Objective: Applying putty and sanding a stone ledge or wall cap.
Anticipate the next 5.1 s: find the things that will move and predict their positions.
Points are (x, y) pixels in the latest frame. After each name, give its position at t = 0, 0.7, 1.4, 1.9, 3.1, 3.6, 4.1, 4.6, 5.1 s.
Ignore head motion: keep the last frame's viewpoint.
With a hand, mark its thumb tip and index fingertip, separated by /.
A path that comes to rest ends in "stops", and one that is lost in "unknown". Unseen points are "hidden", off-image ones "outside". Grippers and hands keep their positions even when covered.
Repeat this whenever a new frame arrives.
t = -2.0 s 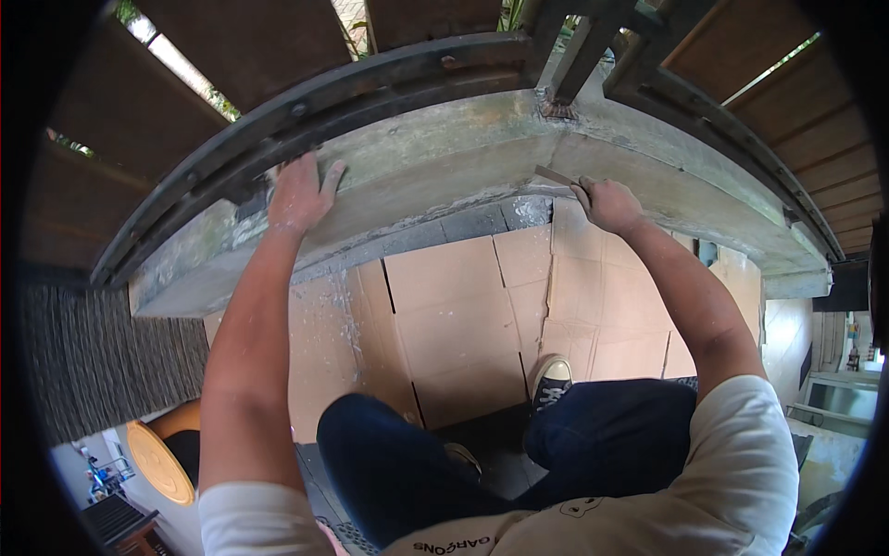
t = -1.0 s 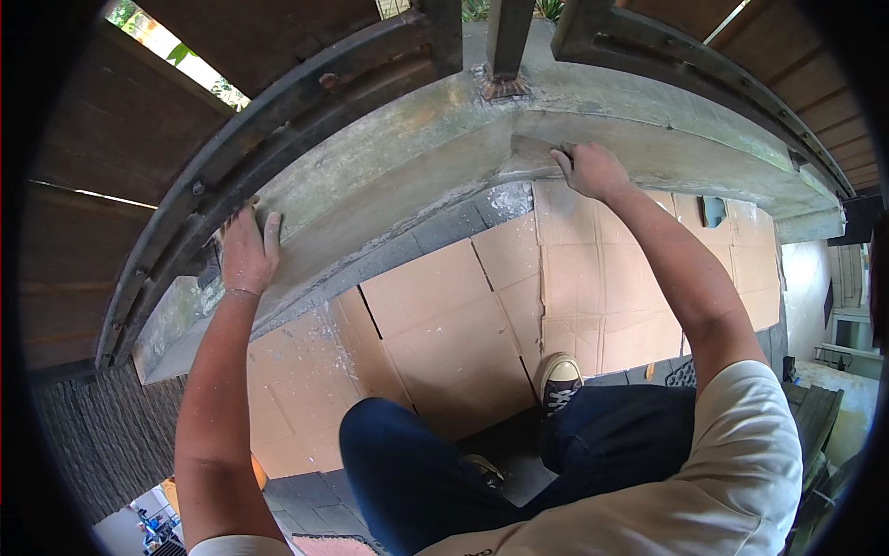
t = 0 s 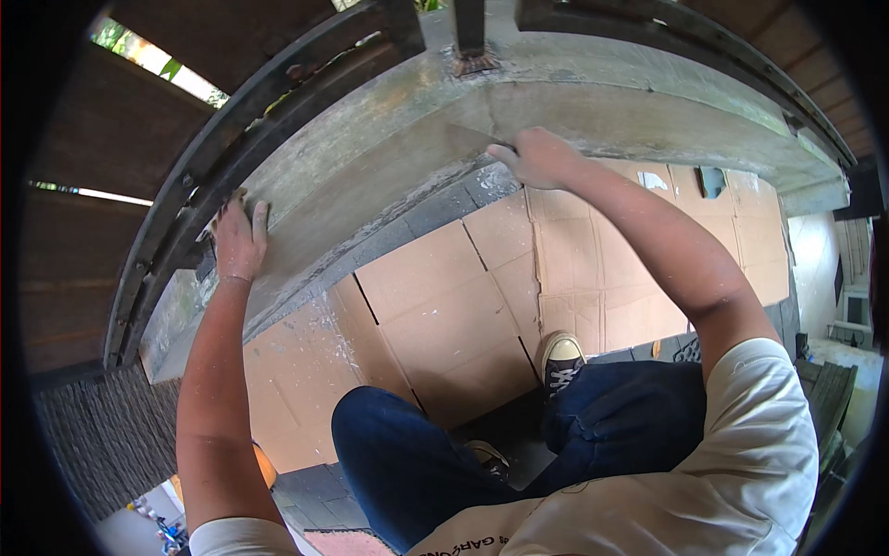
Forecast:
metal putty knife with dark handle: (485, 142) (498, 126) (443, 110) (431, 86) (451, 93) (465, 98) (414, 99) (426, 130) (410, 97)
left hand: (259, 204)/(241, 191) (265, 199)/(241, 185) (273, 199)/(247, 189) (277, 194)/(247, 179) (269, 201)/(244, 191) (277, 211)/(253, 197) (279, 208)/(249, 188) (277, 204)/(246, 187) (282, 196)/(256, 181)
right hand: (500, 148)/(515, 152) (510, 144)/(508, 128) (454, 118)/(477, 115) (450, 96)/(466, 96) (459, 99)/(486, 98) (484, 113)/(488, 113) (447, 120)/(453, 116) (453, 140)/(463, 131) (435, 101)/(445, 98)

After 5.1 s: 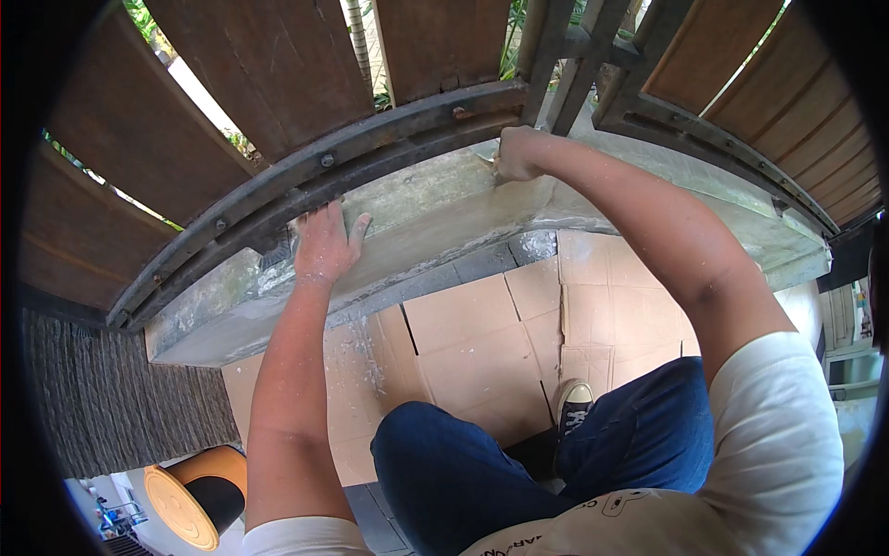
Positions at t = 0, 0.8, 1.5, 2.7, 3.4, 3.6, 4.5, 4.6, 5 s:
metal putty knife with dark handle: (492, 163) (504, 148) (557, 167) (517, 175) (498, 173) (493, 183) (458, 205) (463, 203) (447, 223)
left hand: (362, 217)/(335, 197) (363, 218)/(334, 199) (359, 218)/(331, 200) (348, 208)/(316, 194) (349, 209)/(322, 204) (359, 217)/(338, 217) (453, 186)/(469, 186) (460, 193)/(475, 190) (446, 214)/(471, 214)
right hand: (514, 171)/(517, 170) (517, 157)/(538, 161) (573, 175)/(572, 165) (537, 186)/(528, 170) (545, 181)/(513, 166) (538, 205)/(509, 188) (486, 229)/(477, 215) (494, 236)/(485, 221) (485, 260)/(472, 231)

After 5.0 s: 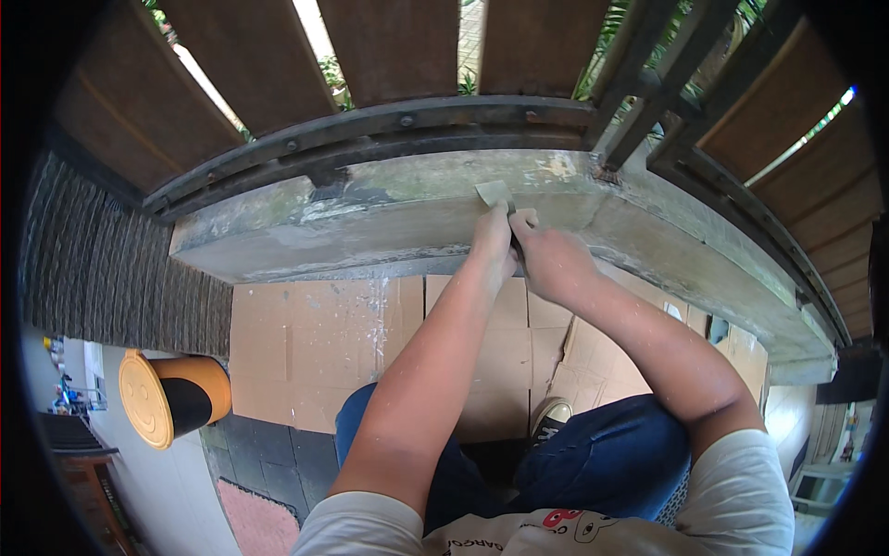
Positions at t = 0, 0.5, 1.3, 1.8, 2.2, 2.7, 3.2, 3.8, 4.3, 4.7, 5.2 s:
metal putty knife with dark handle: (501, 207) (460, 327) (417, 278) (365, 356) (359, 350) stops
blue-green sanding pad: (717, 329) (717, 329) (718, 332) (650, 231) (547, 171) (568, 161) (504, 158) (413, 186) (478, 180) (429, 190) (476, 180)
left hand: (502, 201)/(524, 209) (461, 316)/(450, 326) (395, 309)/(376, 309) (348, 379)/(336, 384) (385, 372)/(331, 355) (389, 371)/(341, 356) (390, 380)/(341, 357) (386, 385)/(351, 366) (383, 386)/(344, 364) (373, 380)/(326, 361) (379, 387)/(336, 361)
right hand: (524, 251)/(521, 222) (608, 320)/(618, 308) (703, 346)/(709, 349) (641, 285)/(642, 281) (544, 192)/(555, 177) (535, 152)/(568, 147) (472, 172)/(489, 167) (403, 194)/(416, 167) (448, 183)/(465, 157) (404, 200)/(426, 166) (457, 182)/(478, 161)

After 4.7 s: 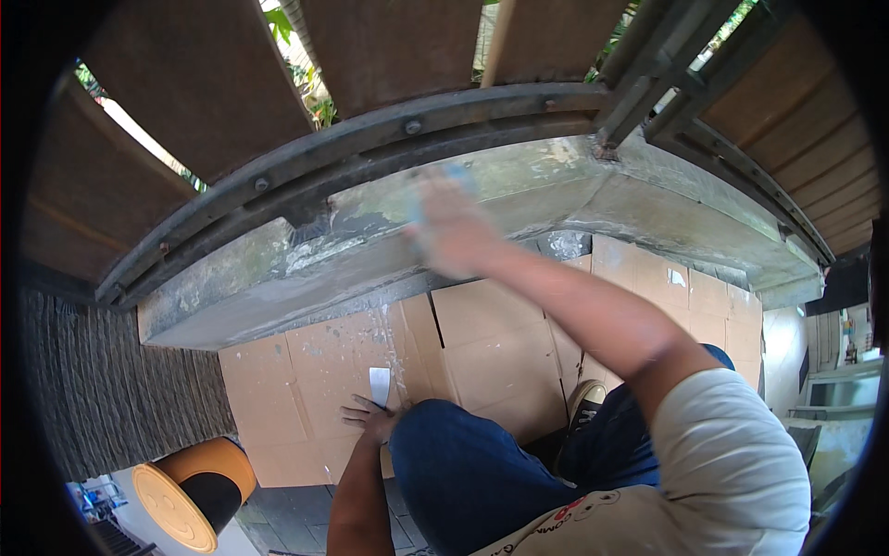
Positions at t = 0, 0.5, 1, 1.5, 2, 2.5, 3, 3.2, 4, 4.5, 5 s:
blue-green sanding pad: (440, 196) (493, 177) (552, 167) (555, 159) (579, 154) (572, 169) (571, 154) (472, 173) (425, 168) (386, 184) (385, 183)
left hand: (396, 406)/(342, 399) (405, 411)/(352, 395) (409, 406)/(354, 388) (400, 406)/(353, 388) (417, 409)/(357, 390) (414, 410)/(356, 392) (415, 402)/(354, 389) (415, 408)/(353, 391) (418, 401)/(362, 384) stops
right hand: (410, 212)/(425, 167) (467, 181)/(483, 153) (515, 169)/(535, 143) (511, 165)/(530, 141) (547, 155)/(565, 138) (552, 166)/(567, 140) (546, 145)/(559, 136) (463, 184)/(481, 171) (397, 168)/(417, 159) (371, 201)/(374, 175) (375, 189)/(380, 174)

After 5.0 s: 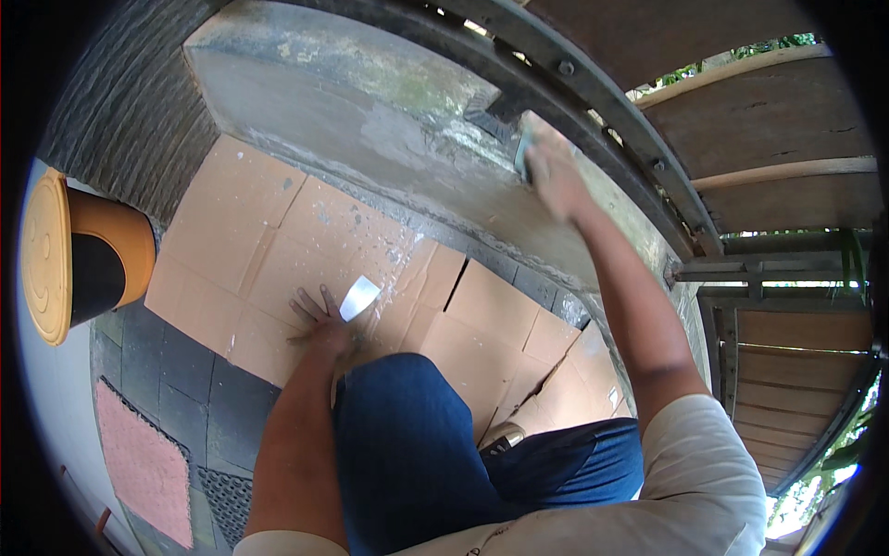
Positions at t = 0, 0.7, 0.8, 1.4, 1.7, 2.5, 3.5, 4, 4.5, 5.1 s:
blue-green sanding pad: (531, 153) (530, 150) (536, 141) (551, 195) (580, 187) (640, 261) (646, 262) (624, 247) (607, 213) (562, 183)
right hand: (526, 150)/(527, 142) (536, 146)/(533, 134) (530, 141)/(530, 141) (550, 193)/(561, 179) (556, 186)/(559, 191) (622, 249)/(643, 244) (623, 229)/(646, 233) (629, 234)/(635, 218) (590, 169)/(594, 167) (547, 173)/(556, 157)

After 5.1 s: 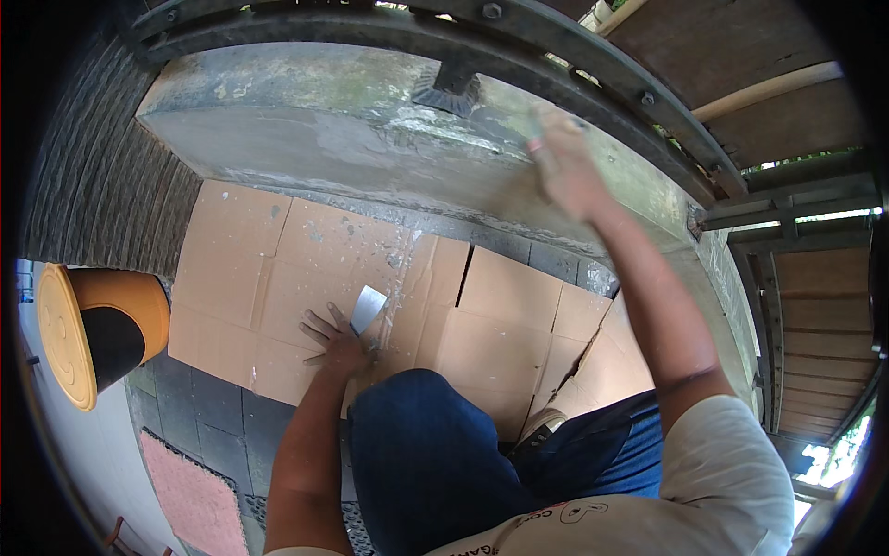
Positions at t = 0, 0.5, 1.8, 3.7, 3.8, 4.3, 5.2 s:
blue-green sanding pad: (553, 143) (641, 179) (587, 176) (618, 219) (606, 212) (596, 241) (614, 250)
left hand: (379, 350)/(327, 305) (382, 343)/(334, 297) (368, 353)/(315, 303) (368, 351)/(309, 305) (361, 339)/(307, 303) (433, 315)/(416, 279) (543, 242)/(579, 202)
right hand: (531, 135)/(541, 116) (620, 160)/(626, 153) (579, 173)/(591, 144) (638, 211)/(658, 226) (631, 209)/(635, 225) (626, 244)/(609, 225) (640, 249)/(635, 221)

